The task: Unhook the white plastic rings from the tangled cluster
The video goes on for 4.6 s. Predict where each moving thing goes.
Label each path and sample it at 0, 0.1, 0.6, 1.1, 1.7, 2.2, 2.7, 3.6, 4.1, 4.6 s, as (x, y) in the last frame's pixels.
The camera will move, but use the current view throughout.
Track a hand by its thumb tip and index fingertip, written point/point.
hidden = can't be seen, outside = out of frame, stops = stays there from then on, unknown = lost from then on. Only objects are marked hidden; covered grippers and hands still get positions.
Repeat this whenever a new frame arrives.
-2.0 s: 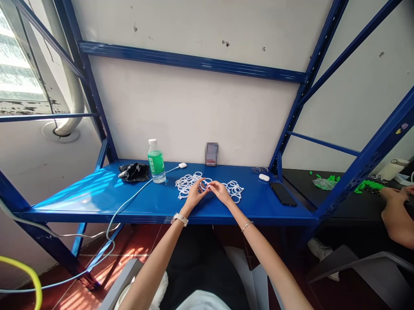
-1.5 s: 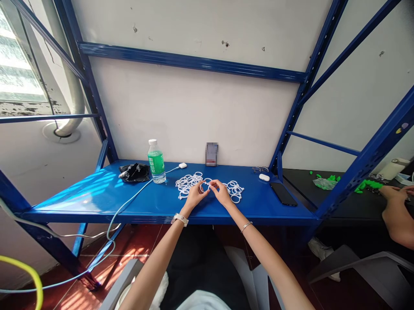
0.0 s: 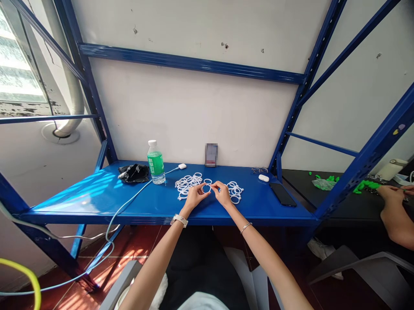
white plastic ring: (206, 189) (206, 189) (236, 186) (234, 188) hidden hidden hidden hidden hidden hidden
right hand: (212, 185)/(210, 188) (212, 186)/(210, 188) (234, 182)/(232, 185) (233, 186)/(230, 186) (208, 192)/(204, 187) (210, 189)/(207, 184) (212, 188)/(208, 186) (213, 188)/(209, 191) (213, 188)/(210, 188) (218, 186)/(215, 186)

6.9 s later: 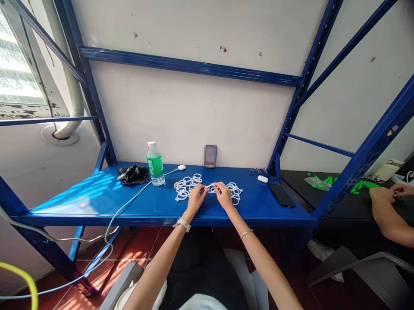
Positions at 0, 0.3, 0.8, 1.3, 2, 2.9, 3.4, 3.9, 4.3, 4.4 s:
white plastic ring: (210, 188) (210, 189) (208, 190) (208, 191) (208, 192) (209, 191) (221, 188) (221, 188) hidden hidden
white plastic ring: hidden hidden hidden hidden hidden hidden hidden (191, 184) (205, 183) (205, 185)
left hand: (209, 187)/(207, 191) (208, 190)/(206, 192) (210, 193)/(209, 193) (211, 194)/(212, 185) (212, 194)/(210, 188) (211, 194)/(211, 186) (202, 189)/(201, 186) (199, 190)/(200, 186) (203, 188)/(206, 179) (203, 188)/(207, 180)
right hand: (215, 186)/(211, 184) (209, 192)/(207, 185) (210, 190)/(208, 190) (213, 188)/(209, 187) (213, 188)/(210, 190) (213, 188)/(211, 189) (221, 184)/(220, 187) (222, 185)/(222, 187) (216, 188)/(214, 185) (212, 190)/(211, 185)

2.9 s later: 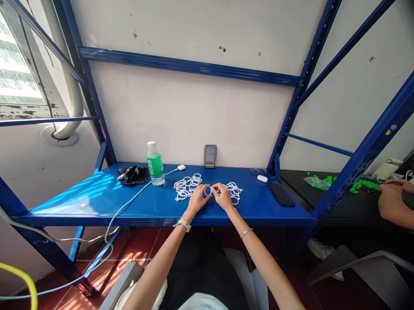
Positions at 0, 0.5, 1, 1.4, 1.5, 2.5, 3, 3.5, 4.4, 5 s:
white plastic ring: (208, 191) (221, 187) (221, 188) hidden hidden hidden hidden hidden hidden hidden
white plastic ring: hidden hidden (191, 184) (204, 183) (205, 185) (207, 184) stops
left hand: (211, 194)/(211, 186) (201, 189)/(200, 185) (199, 190)/(200, 186) (203, 188)/(206, 179) (203, 188)/(207, 180) (208, 189)/(210, 185) (210, 188)/(210, 186) (209, 188)/(208, 192) (207, 185)/(205, 193) (212, 191)/(210, 183)
right hand: (213, 188)/(211, 189) (221, 184)/(220, 187) (222, 185)/(222, 187) (216, 188)/(213, 185) (212, 190)/(211, 185) (212, 188)/(211, 184) (214, 186)/(213, 189) (214, 186)/(213, 193) (211, 189)/(209, 187) (213, 187)/(211, 188)

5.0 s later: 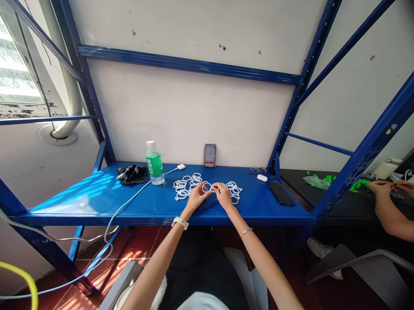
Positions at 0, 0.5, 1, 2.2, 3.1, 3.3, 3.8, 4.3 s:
white plastic ring: (206, 187) (207, 187) (208, 188) (215, 186) hidden hidden hidden hidden
white plastic ring: hidden hidden hidden (193, 184) (202, 183) (208, 187) stops
left hand: (211, 190)/(209, 182) (211, 190)/(210, 184) (212, 191)/(210, 184) (200, 190)/(202, 186) (201, 186)/(205, 183) (206, 188)/(209, 185) (208, 187)/(207, 179) (209, 189)/(208, 181)
right hand: (213, 186)/(210, 187) (212, 187)/(210, 186) (213, 188)/(211, 189) (219, 185)/(219, 187) (216, 186)/(213, 181) (211, 189)/(206, 184) (212, 188)/(209, 190) (211, 191)/(208, 190)

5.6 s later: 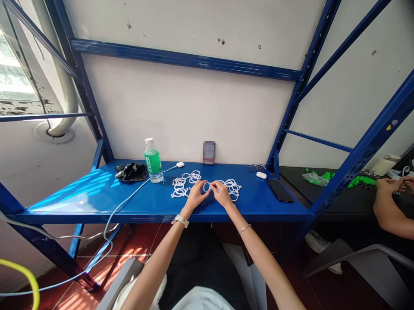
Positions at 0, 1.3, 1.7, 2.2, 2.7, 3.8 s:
right hand: (212, 185)/(209, 187) (212, 186)/(209, 189) (212, 186)/(210, 190) (212, 186)/(210, 190) (213, 185)/(209, 184) (193, 308)/outside

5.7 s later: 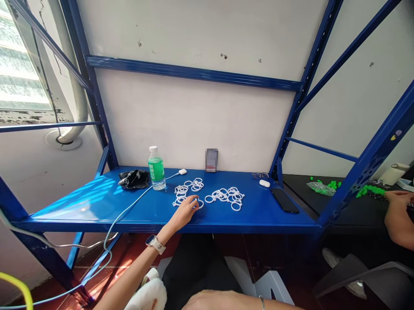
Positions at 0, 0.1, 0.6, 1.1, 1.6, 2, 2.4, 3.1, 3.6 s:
white plastic ring: (199, 203) (203, 202) (201, 199) (204, 201) (204, 197) (205, 198) (208, 198) stops
left hand: (198, 206)/(200, 207) (200, 205)/(202, 208) (198, 197)/(200, 204) (202, 200)/(202, 204) (201, 200)/(203, 197) (205, 204)/(206, 199) (206, 205)/(207, 200) (206, 206)/(205, 204) (207, 208)/(211, 208)
right hand: outside (188, 298)/(178, 297) (204, 207)/(203, 199) (207, 203)/(205, 202) (209, 201)/(206, 200) (212, 199)/(208, 198) (213, 198)/(212, 198) stops

